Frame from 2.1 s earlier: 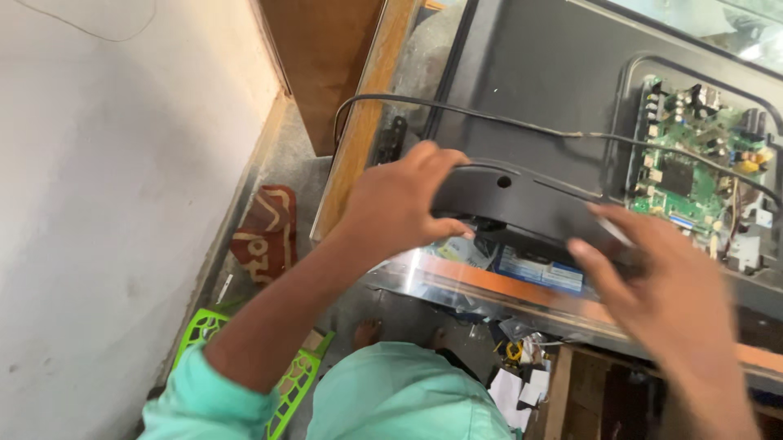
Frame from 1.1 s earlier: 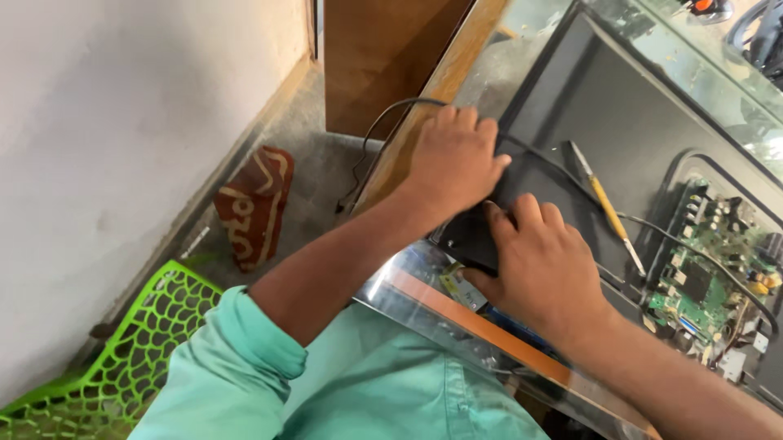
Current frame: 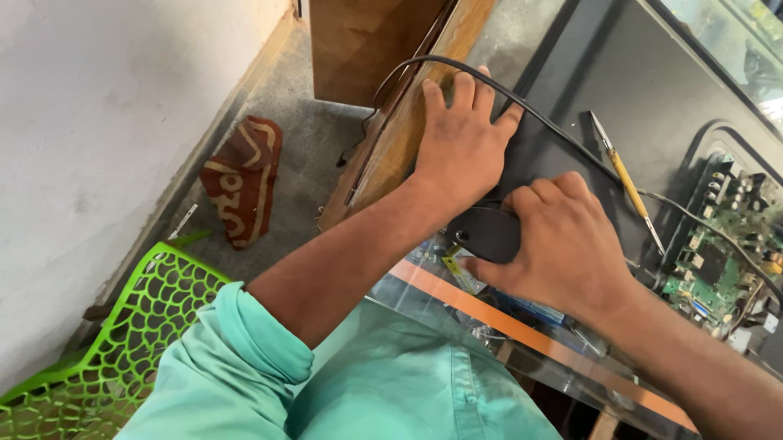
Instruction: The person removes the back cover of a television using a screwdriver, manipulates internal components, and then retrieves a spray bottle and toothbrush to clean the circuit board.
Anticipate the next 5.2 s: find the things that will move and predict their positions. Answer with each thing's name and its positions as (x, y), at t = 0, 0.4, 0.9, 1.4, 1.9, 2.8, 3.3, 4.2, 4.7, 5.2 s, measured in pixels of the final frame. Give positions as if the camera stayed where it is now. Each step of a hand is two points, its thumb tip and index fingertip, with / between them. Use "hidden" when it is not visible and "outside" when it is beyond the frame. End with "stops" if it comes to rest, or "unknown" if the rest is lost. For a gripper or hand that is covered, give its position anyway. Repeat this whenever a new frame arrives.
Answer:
yellow-handled metal pry tool: (626, 182) (626, 182) (626, 182) (626, 182) (626, 182) (626, 182) (611, 180) (357, 215) (361, 187) (364, 210)
long black plastic TV cover: (655, 328) (653, 325) (638, 324) (651, 332) (657, 334) (649, 328) (643, 331) (633, 318) (639, 321) (639, 319)
left hand: (494, 135)/(512, 100) (500, 136)/(510, 101) (490, 137)/(504, 102) (496, 133)/(509, 99) (496, 134)/(512, 99) (492, 133)/(507, 101) (580, 166)/(599, 149) (394, 214)/(374, 205) (397, 194)/(374, 182) (406, 211)/(387, 212)
right hand: (471, 264)/(510, 208) (466, 259)/(499, 209) (471, 265)/(489, 217) (471, 265)/(489, 219) (482, 268)/(499, 219) (473, 264)/(486, 217) (466, 261)/(467, 211) (461, 256)/(488, 214) (466, 257)/(491, 219) (463, 256)/(493, 219)

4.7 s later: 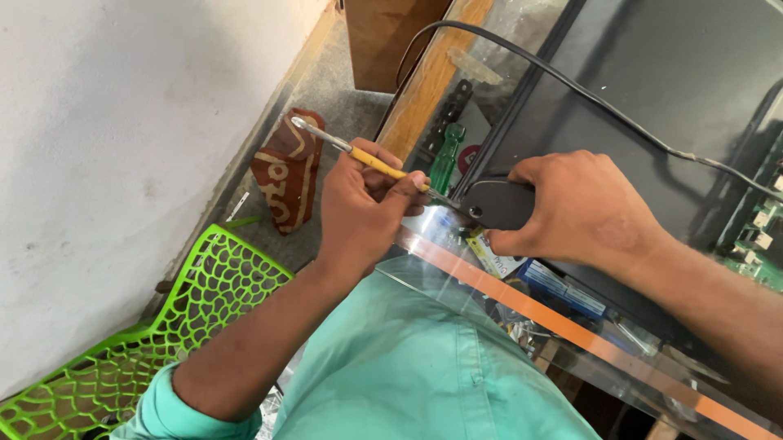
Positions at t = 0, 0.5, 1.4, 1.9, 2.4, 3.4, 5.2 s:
yellow-handled metal pry tool: (377, 164) (379, 185) (384, 174) (383, 173) (392, 170) (633, 81) hidden
long black plastic TV cover: (697, 318) (696, 313) (698, 320) (705, 319) (708, 325) (725, 329) (747, 359)
left hand: (419, 174)/(396, 162) (428, 191)/(408, 192) (433, 190)/(411, 185) (436, 184)/(416, 180) (445, 186)/(424, 180) (613, 90)/(628, 69) (460, 227)/(456, 186)
right hand: (490, 239)/(521, 201) (487, 238)/(523, 200) (502, 246)/(529, 198) (502, 243)/(532, 189) (505, 248)/(532, 196) (515, 246)/(541, 205) unknown

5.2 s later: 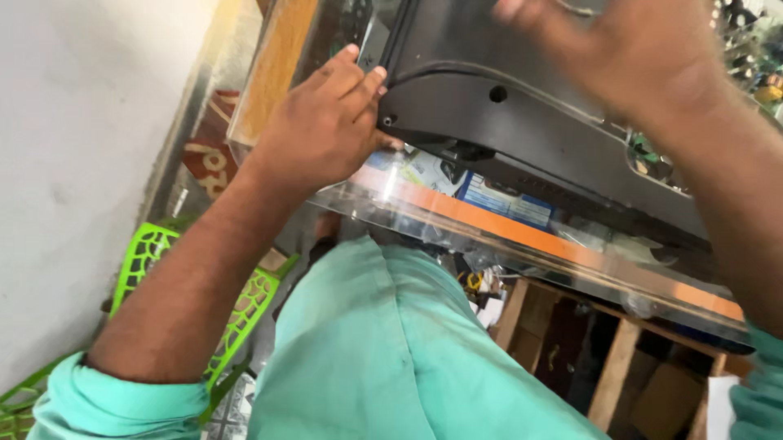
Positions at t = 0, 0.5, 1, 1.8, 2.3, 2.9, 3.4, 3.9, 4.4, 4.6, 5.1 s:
yellow-handled metal pry tool: hidden hidden hidden (541, 233) (539, 207) (554, 231) (567, 253) hidden hidden hidden hidden
long black plastic TV cover: (661, 205) (609, 171) (597, 193) (486, 135) (484, 131) (481, 139) (485, 138) (504, 127) (501, 119) (502, 120) (491, 114)
left hand: (385, 146)/(372, 101) (377, 131)/(363, 81) (374, 116)/(355, 70) (349, 103)/(337, 66) (340, 102)/(336, 59) (348, 106)/(346, 71) (335, 101)/(333, 70) (314, 63)/(313, 57) (292, 63)/(286, 66) (287, 63)/(282, 67) (279, 61)/(279, 71)

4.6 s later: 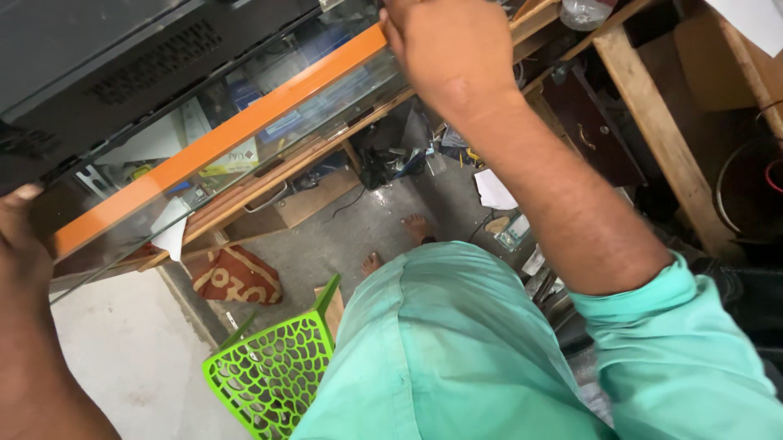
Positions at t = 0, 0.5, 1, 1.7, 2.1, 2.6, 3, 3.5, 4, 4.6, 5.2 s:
yellow-handled metal pry tool: hidden hidden hidden (619, 68) outside outside stops
long black plastic TV cover: (245, 27) (229, 35) (200, 21) outside outside outside outside outside outside outside outside
left hand: (17, 198)/(34, 202) (6, 205)/(33, 207) outside/(30, 213) (31, 206)/outside (140, 137)/outside (168, 119)/(41, 35) (178, 126)/(49, 37) (186, 127)/(73, 24) (187, 117)/(73, 15) (245, 61)/outside (258, 71)/outside
right hand: (384, 17)/(394, 11) (396, 27)/(394, 22) outside (628, 5)/outside outside outside outside outside outside outside outside

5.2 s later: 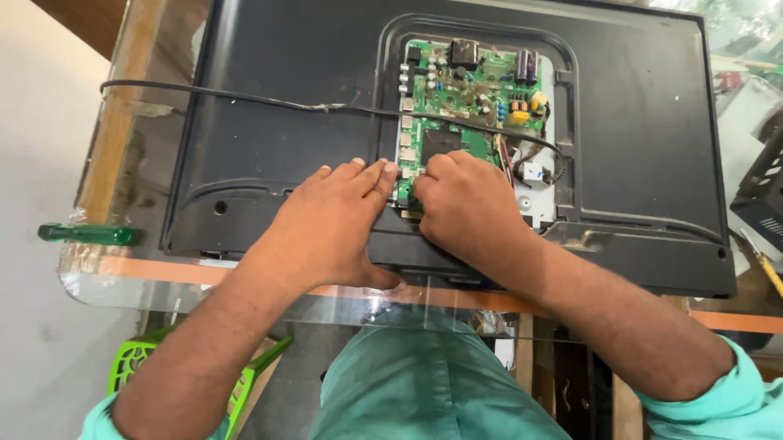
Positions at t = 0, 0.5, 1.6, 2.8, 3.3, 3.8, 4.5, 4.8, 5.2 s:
long black plastic TV cover: (453, 244) (452, 249) (451, 254) (451, 254) (451, 254) (451, 254) (460, 258) (451, 258) (441, 257)
thin red and black wire bundle: (504, 156) (504, 156) (504, 156) (522, 188) (516, 195) (529, 200) (508, 192) stops
left hand: (388, 286)/(392, 162) (393, 283)/(392, 158) (457, 128)/(456, 126) (468, 112)/(450, 71) (457, 126)/(429, 97) (450, 120)/(420, 74) (385, 291)/(379, 222) (392, 290)/(375, 228) (392, 293)/(376, 229)
right hand: (431, 207)/(428, 199) (432, 199)/(424, 192) (505, 148)/(516, 140) (514, 152)/(521, 164) (494, 141)/(519, 168) (557, 148)/(573, 173) (543, 231)/(554, 225) (528, 233)/(520, 218) (531, 239)/(525, 229)

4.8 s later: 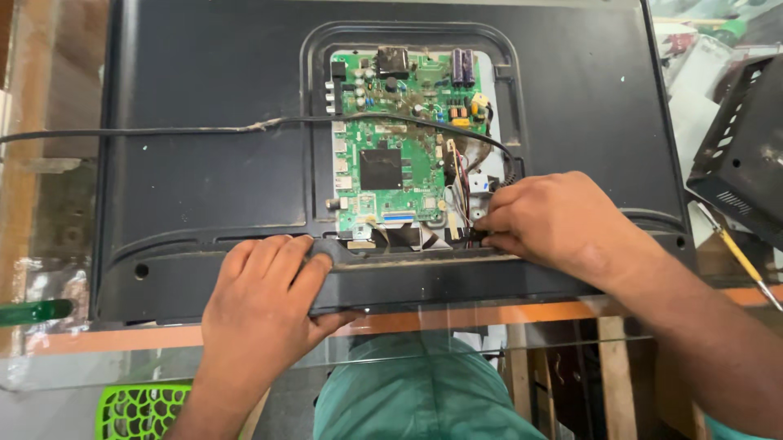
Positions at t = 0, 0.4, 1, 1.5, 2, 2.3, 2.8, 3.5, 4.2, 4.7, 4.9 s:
long black plastic TV cover: (410, 279) (399, 280) (395, 278) (391, 277) (392, 275) (389, 274) (400, 273) (398, 325) (406, 207) (384, 116) (398, 124)
thin red and black wire bundle: (462, 199) (462, 195) (467, 195) (466, 195) (464, 182) (458, 180) (473, 253) (473, 253) hidden hidden hidden
left hand: (353, 319)/(325, 259) (353, 322)/(326, 260) (352, 318)/(329, 259) (353, 320)/(330, 261) (352, 319)/(333, 262) (355, 315)/(333, 262) (353, 316)/(326, 265) (338, 370)/(307, 317) (306, 269)/(243, 186) (293, 147)/(257, 73) (311, 159)/(281, 89)
right hand: (489, 240)/(480, 223) (493, 245)/(486, 234) (494, 241)/(485, 227) (495, 238)/(499, 229) (500, 239)/(499, 227) (503, 230)/(498, 210) (542, 171)/(554, 147) (506, 337)/(563, 299) (521, 202)/(580, 151) (462, 81)/(498, 72) (481, 101)/(510, 77)

